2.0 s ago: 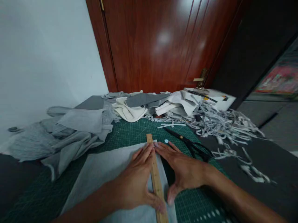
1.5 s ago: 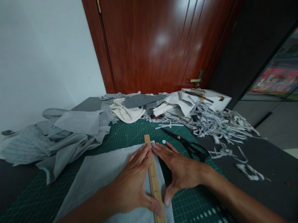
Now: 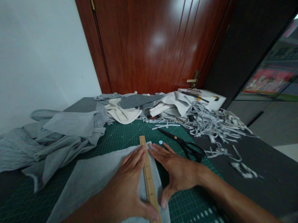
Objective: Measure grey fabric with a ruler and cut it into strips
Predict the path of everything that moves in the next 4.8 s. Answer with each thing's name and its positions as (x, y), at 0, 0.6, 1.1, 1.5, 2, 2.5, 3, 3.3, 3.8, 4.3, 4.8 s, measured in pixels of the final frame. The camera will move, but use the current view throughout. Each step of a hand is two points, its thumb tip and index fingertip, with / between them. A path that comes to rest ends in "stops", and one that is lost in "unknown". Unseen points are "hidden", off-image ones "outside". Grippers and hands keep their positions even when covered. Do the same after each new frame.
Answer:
small light blue tailor's chalk: (161, 142) (161, 142) (161, 142) (161, 143) (147, 143) (146, 146) (147, 145) (146, 148) (151, 160) (156, 176) (165, 200)
left hand: outside/(149, 149) (156, 217)/(151, 149) (157, 216)/(150, 150) (157, 217)/(148, 151) (157, 218)/(149, 151) stops
right hand: (163, 216)/(146, 149) (156, 175)/(150, 146) (163, 144)/(160, 142) (161, 143)/(161, 143) (149, 143)/(147, 142) (150, 146)/(147, 146) (150, 143)/(148, 144) (149, 147)/(146, 147) (157, 173)/(154, 177) outside (168, 205)/(171, 200)

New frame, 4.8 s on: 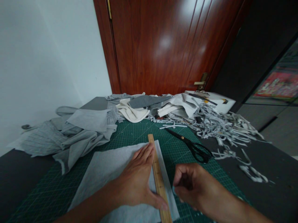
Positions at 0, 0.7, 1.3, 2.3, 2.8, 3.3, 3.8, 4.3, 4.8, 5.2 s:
wooden ruler: (158, 175) (158, 174) (157, 174) (157, 175) (158, 176) (157, 170) (164, 166) (191, 161) (175, 158) (157, 163)
light grey fabric rectangle: (119, 175) (119, 175) (119, 175) (119, 175) (119, 175) (119, 175) (124, 183) (129, 181) (140, 170) (135, 169)
small light blue tailor's chalk: (174, 190) (160, 157) (155, 142) (164, 155) (171, 164) (160, 133) stops
left hand: (167, 208)/(156, 148) (167, 208)/(158, 147) (167, 208)/(158, 147) (164, 205)/(156, 148) (165, 204)/(157, 148) (161, 189)/(155, 148) (155, 194)/(146, 160) (152, 185)/(146, 155) (157, 182)/(157, 152) (151, 169)/(152, 143)
right hand: (177, 195)/(179, 191) (163, 155)/(161, 156) (158, 141)/(155, 142) (171, 198)/(169, 200) (176, 168)/(169, 168) (153, 164)/(157, 164) (166, 166)/(159, 156) (181, 143)/(180, 138) (170, 145)/(170, 143) (151, 154)/(155, 151)

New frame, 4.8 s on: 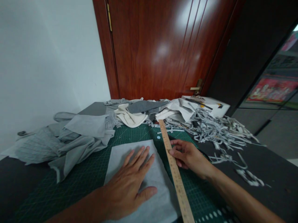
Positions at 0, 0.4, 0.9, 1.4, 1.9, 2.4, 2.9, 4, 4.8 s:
wooden ruler: (173, 163) (156, 168) (170, 166) (149, 159) (149, 170) (152, 171) (149, 169) (154, 171) (154, 172)
light grey fabric rectangle: (139, 177) (133, 175) (133, 171) stops
left hand: (155, 188)/(156, 157) (149, 174)/(151, 148) (151, 176)/(150, 155) (154, 159)/(155, 134) (143, 178)/(152, 170) (157, 196)/(160, 160) (153, 211)/(152, 152) (159, 215)/(156, 152) (165, 216)/(157, 154)
right hand: (168, 150)/(168, 148) (150, 160)/(153, 156) (162, 154)/(157, 143) (150, 142)/(152, 144) (163, 154)/(162, 150) (162, 193)/(156, 162) (162, 196)/(154, 161) stops

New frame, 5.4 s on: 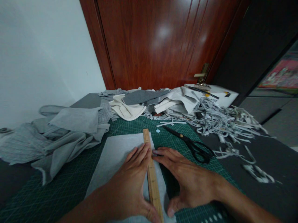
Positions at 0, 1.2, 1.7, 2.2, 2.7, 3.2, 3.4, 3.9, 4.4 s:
small light blue tailor's chalk: (158, 131) (158, 131) (158, 131) (158, 131) (158, 131) (157, 130) (157, 130) (153, 131) (151, 135)
left hand: outside/(154, 149) outside/(154, 148) outside/(155, 148) outside/(155, 147) outside/(154, 148) outside/(151, 150) (164, 222)/(154, 150) (158, 221)/(153, 150) (163, 222)/(154, 150)
right hand: (169, 222)/(152, 157) (168, 222)/(152, 155) (168, 222)/(151, 154) (168, 222)/(150, 155) (160, 156)/(153, 146) (159, 131)/(158, 132) (159, 131)/(158, 131) (154, 131)/(155, 130) (152, 136)/(151, 135)

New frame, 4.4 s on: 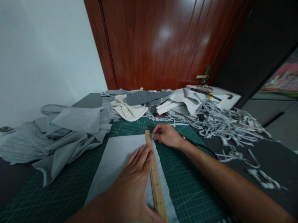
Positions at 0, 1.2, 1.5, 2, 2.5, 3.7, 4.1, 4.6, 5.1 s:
wooden ruler: (154, 172) (154, 174) (154, 174) (155, 174) (155, 177) (155, 181) (154, 173) (153, 168) (162, 157)
light grey fabric rectangle: (129, 172) (129, 172) (129, 172) (129, 172) (129, 172) (129, 172) (129, 172) (129, 172) (130, 183)
small light blue tailor's chalk: (153, 136) (155, 135) (152, 137) hidden hidden (174, 164) (171, 132) (165, 132) (165, 132)
left hand: outside/(156, 151) outside/(157, 150) outside/(155, 151) outside/(156, 152) outside/(158, 152) outside/(155, 151) (163, 216)/(157, 155) (126, 141)/(124, 128) (125, 144)/(118, 149)
right hand: (154, 137)/(153, 136) (157, 134)/(155, 134) (155, 137)/(153, 138) (158, 148)/(156, 150) (163, 170)/(161, 174) (176, 167)/(174, 169) (170, 133)/(169, 133) (158, 168)/(173, 164) (173, 157)/(172, 158)

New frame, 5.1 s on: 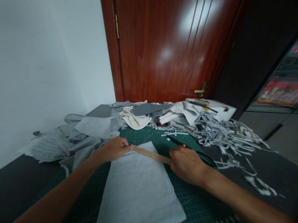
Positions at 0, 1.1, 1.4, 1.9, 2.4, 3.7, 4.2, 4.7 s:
wooden ruler: (165, 160) (173, 132) stops
light grey fabric rectangle: (137, 183) (137, 187) (136, 190) (132, 211) (128, 156) hidden (92, 123) (90, 124)
black tailor's scissors: (189, 149) (192, 151) (192, 151) (193, 149) (192, 141) (138, 160) (141, 158) (141, 158)
left hand: (133, 148)/(127, 153) (134, 172)/(131, 155) (130, 171)/(133, 166) (134, 216)/(137, 186) (134, 144)/(133, 138) unknown
right hand: (175, 160)/(174, 162) (204, 161)/(195, 155) (207, 163)/(196, 154) (209, 161)/(195, 149) (194, 152)/(189, 148) (140, 186)/(130, 163) (139, 182)/(132, 162) (137, 184)/(133, 163)

